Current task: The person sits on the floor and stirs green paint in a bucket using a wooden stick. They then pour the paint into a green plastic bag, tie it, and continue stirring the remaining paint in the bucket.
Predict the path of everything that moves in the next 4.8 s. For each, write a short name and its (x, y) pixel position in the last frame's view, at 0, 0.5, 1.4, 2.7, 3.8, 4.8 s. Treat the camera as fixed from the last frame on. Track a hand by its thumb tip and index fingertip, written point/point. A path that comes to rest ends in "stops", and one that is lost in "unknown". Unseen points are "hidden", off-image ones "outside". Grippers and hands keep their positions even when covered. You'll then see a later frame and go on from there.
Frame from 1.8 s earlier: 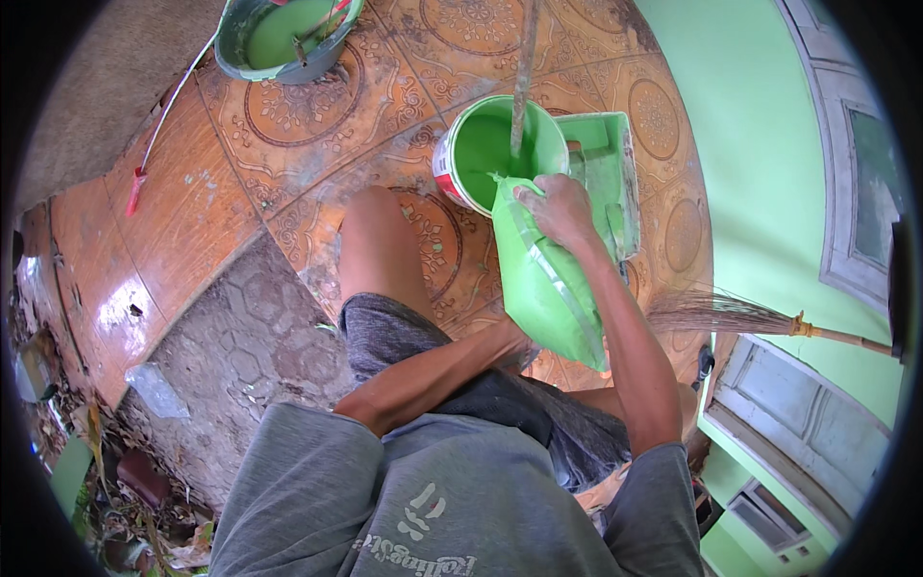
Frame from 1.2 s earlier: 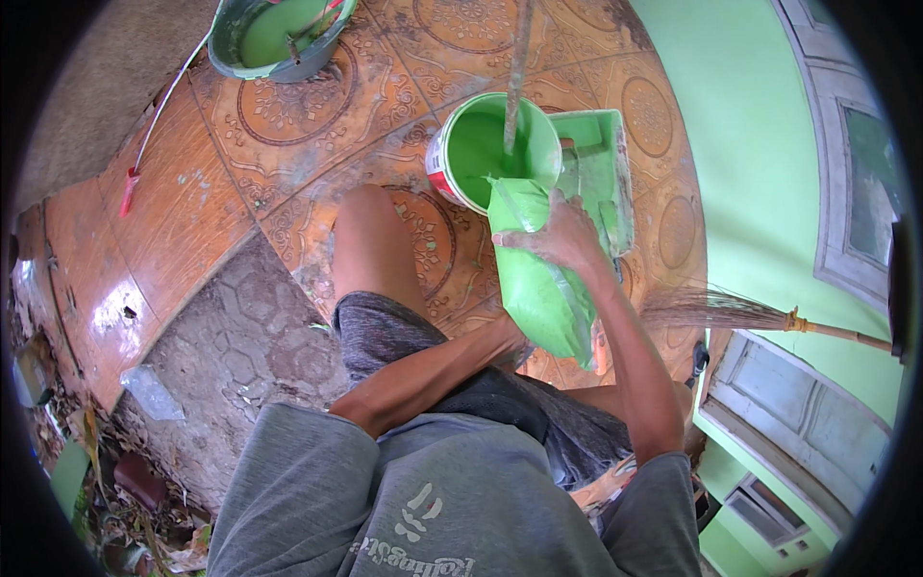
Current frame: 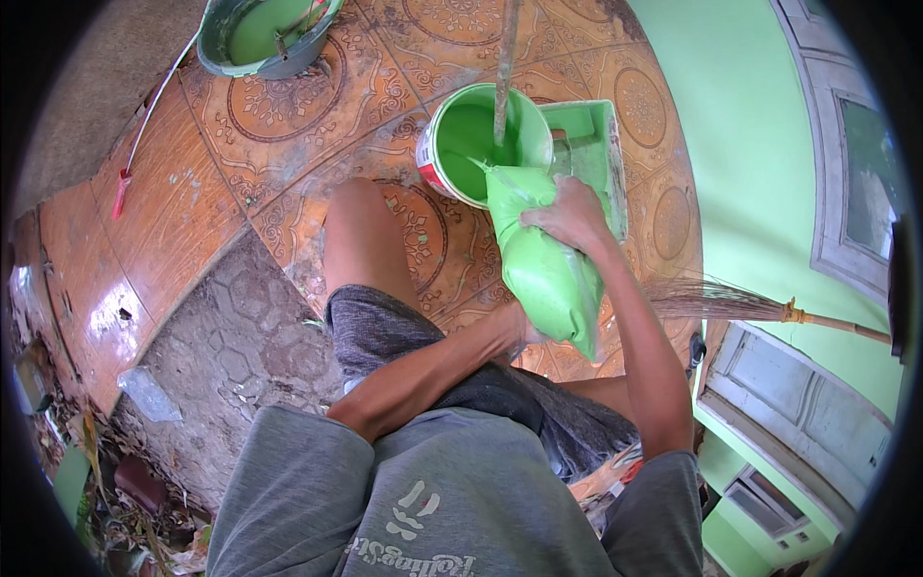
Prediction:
plastic bag of green paint: (544, 261) (540, 260) (554, 253) (547, 253) (526, 246) (529, 249)
left hand: (562, 283)/(579, 289) (560, 273)/(578, 280) (575, 277)/(588, 287) (567, 279)/(578, 286) (490, 239)/(512, 234) (511, 247)/(537, 256)
right hand: (531, 219)/(552, 199) (519, 222)/(559, 192) (548, 216)/(552, 209) (544, 227)/(552, 213) (535, 217)/(533, 209) (530, 210)/(535, 206)

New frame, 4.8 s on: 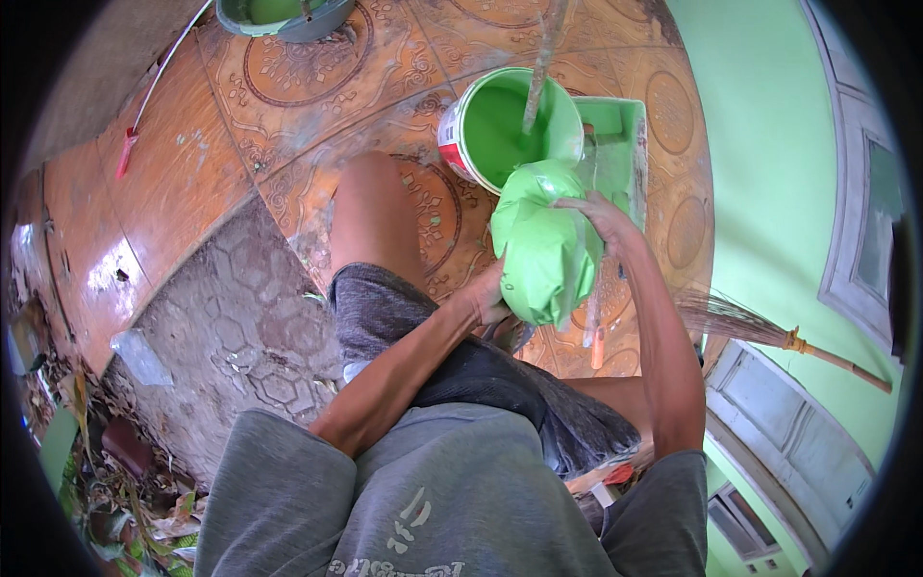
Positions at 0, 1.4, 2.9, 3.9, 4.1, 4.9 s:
plastic bag of green paint: (547, 244) (570, 250) (552, 246) stops
left hand: (529, 240)/(553, 252) (571, 261)/(585, 268) (516, 229)/(562, 240) (542, 260)/(558, 262) (540, 259)/(557, 258) (549, 249)/(575, 262)
right hand: (552, 204)/(557, 201) (568, 221)/(569, 208) (555, 217)/(556, 203) (542, 219)/(547, 199) (540, 215)/(541, 194) (537, 213)/(545, 204)

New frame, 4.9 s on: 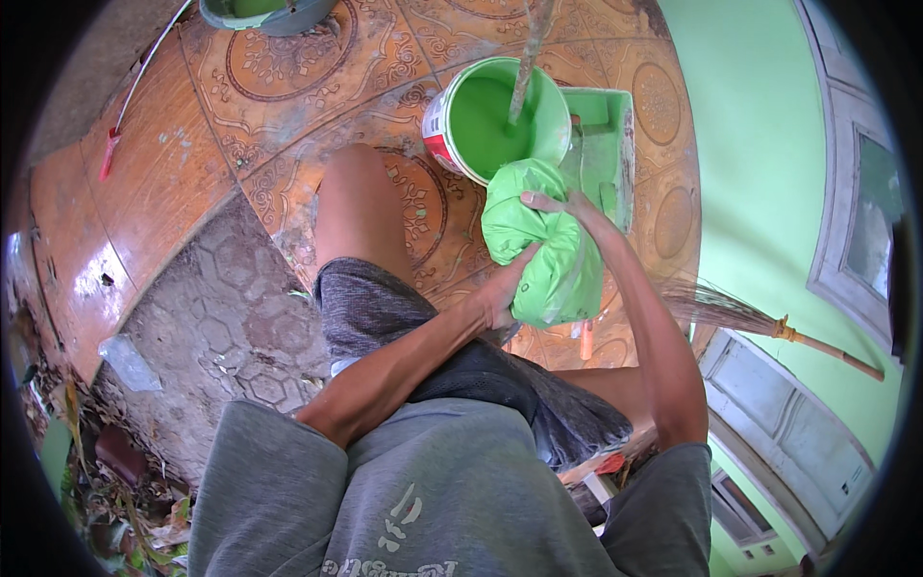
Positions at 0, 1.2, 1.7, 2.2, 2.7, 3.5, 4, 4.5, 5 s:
plastic bag of green paint: (542, 242) (544, 244) (544, 246) (538, 246) (536, 247) (543, 255) (545, 262) (546, 253) (538, 239)
left hand: (536, 240)/(562, 252) (546, 261)/(557, 265) (540, 259)/(550, 262) (536, 262)/(541, 263) (536, 267)/(540, 262) (542, 268)/(545, 266) (542, 271)/(545, 259) (548, 271)/(542, 245) (523, 230)/(535, 235)
right hand: (524, 204)/(532, 194) (537, 229)/(536, 205) (535, 226)/(530, 199) (537, 181)/(533, 202) (513, 214)/(524, 209) (521, 207)/(521, 199) (526, 206)/(525, 199) (546, 198)/(536, 192) (521, 181)/(518, 187)

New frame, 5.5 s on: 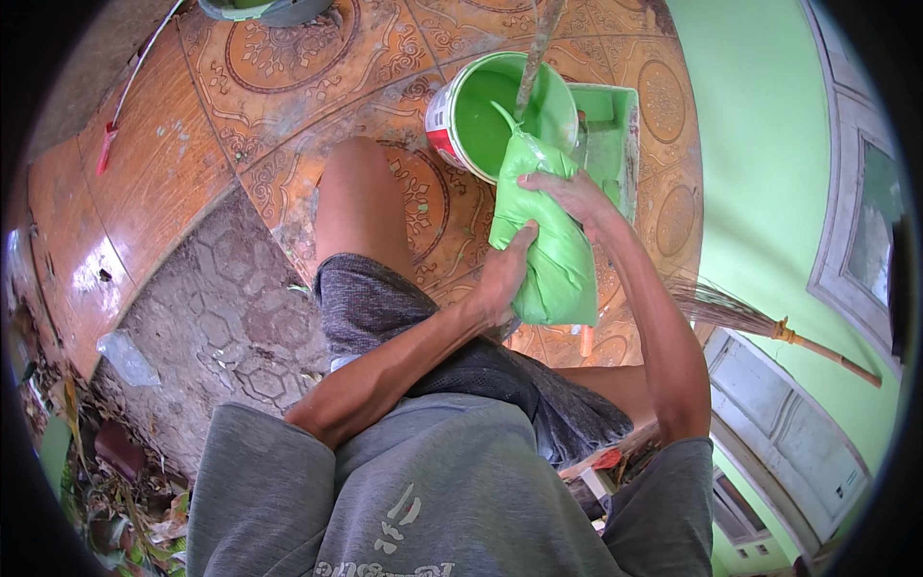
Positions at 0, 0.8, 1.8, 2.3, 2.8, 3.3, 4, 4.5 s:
plastic bag of green paint: (545, 235) (542, 235) (516, 217) (502, 201) (488, 214) (471, 227) (247, 134) (227, 102)
left hand: (535, 224)/(546, 230) (527, 225)/(535, 226) (509, 221)/(508, 222) (484, 204)/(473, 188) (468, 194)/(463, 173) (450, 203)/(446, 200) (181, 106)/(193, 104) (175, 115)/(179, 113)
right hand: (523, 184)/(522, 177) (522, 182)/(518, 171) (535, 170)/(533, 173) (535, 169)/(536, 160) (508, 198)/(501, 183) (486, 210)/(476, 201) (239, 96)/(239, 92) (420, 180)/(417, 162)

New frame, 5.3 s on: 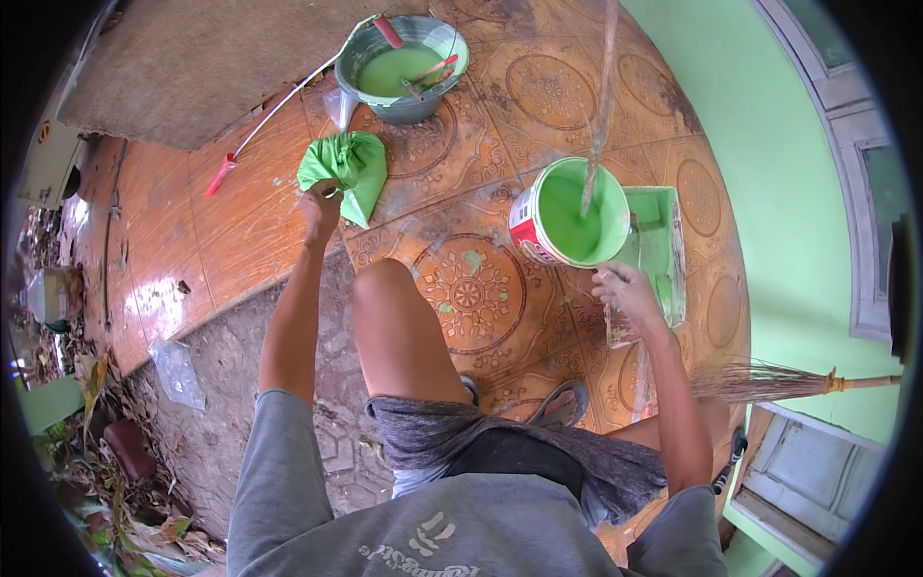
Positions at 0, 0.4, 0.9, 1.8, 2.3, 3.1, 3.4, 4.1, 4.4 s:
plastic bag of green paint: (346, 173) (350, 171) (352, 175) (348, 173) (343, 174) (327, 174) (350, 175) (344, 178) (351, 176)
long wooden stirring stick: (606, 104) (606, 104) (624, 122) (715, 258) (711, 256) (675, 204) stops
putty knife with black handle: (665, 296) (665, 296) (665, 296) (665, 296) (665, 296) (660, 308) (666, 315) (629, 352) (495, 292)
left hand: (342, 188)/(338, 180) (331, 191)/(324, 186) (346, 162)/(336, 168) (321, 169)/(312, 172) (318, 163)/(317, 175) (285, 165)/(289, 169) (310, 156)/(312, 160) (302, 162)/(306, 167) (310, 160)/(317, 163)
right hand: (604, 272)/(599, 267) (604, 126)/(617, 124) (615, 133)/(618, 142) (661, 243)/(652, 244) (670, 238)/(661, 241) (649, 344)/(659, 344) (674, 350)/(687, 340) (647, 383)/(647, 380) (520, 321)/(522, 312)

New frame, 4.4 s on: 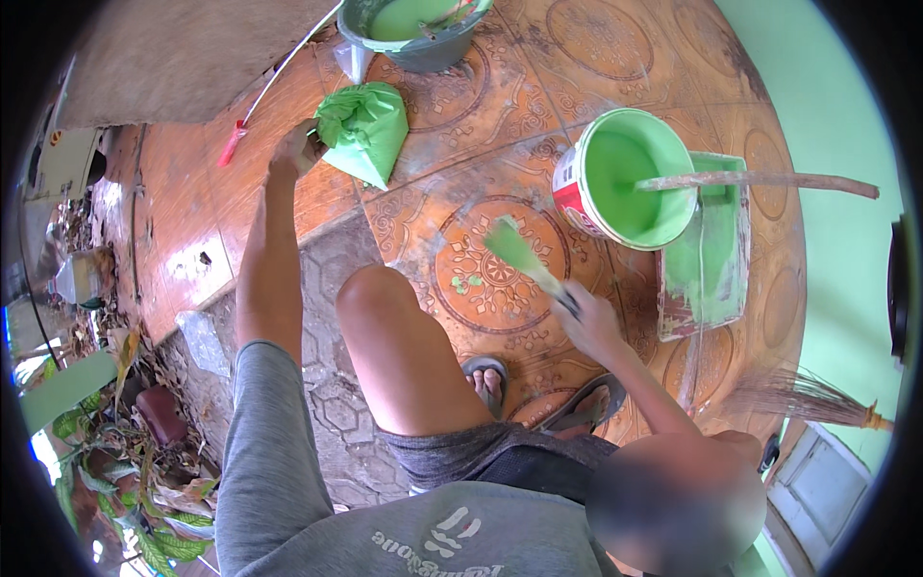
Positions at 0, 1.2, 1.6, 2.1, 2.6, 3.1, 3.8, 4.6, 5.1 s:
putty knife with black handle: (531, 267) (396, 157) (396, 159) (427, 169) (669, 235) (677, 219) (392, 163) (384, 177) (375, 175)
left hand: (314, 118)/(323, 121) (327, 129)/(340, 130) (331, 126)/(342, 129) (304, 124)/(319, 124) (312, 118)/(324, 120) (299, 112)/(306, 116) (289, 98)/(297, 101) (278, 103)/(301, 101) (290, 125)/(301, 113)
right hand: (557, 306)/(562, 294) (418, 173)/(426, 165) (421, 180)/(428, 175) (449, 208)/(452, 208) (681, 302)/(694, 280) (688, 281)/(683, 270) (418, 184)/(427, 183) (407, 198)/(415, 191) (396, 195)/(408, 196)

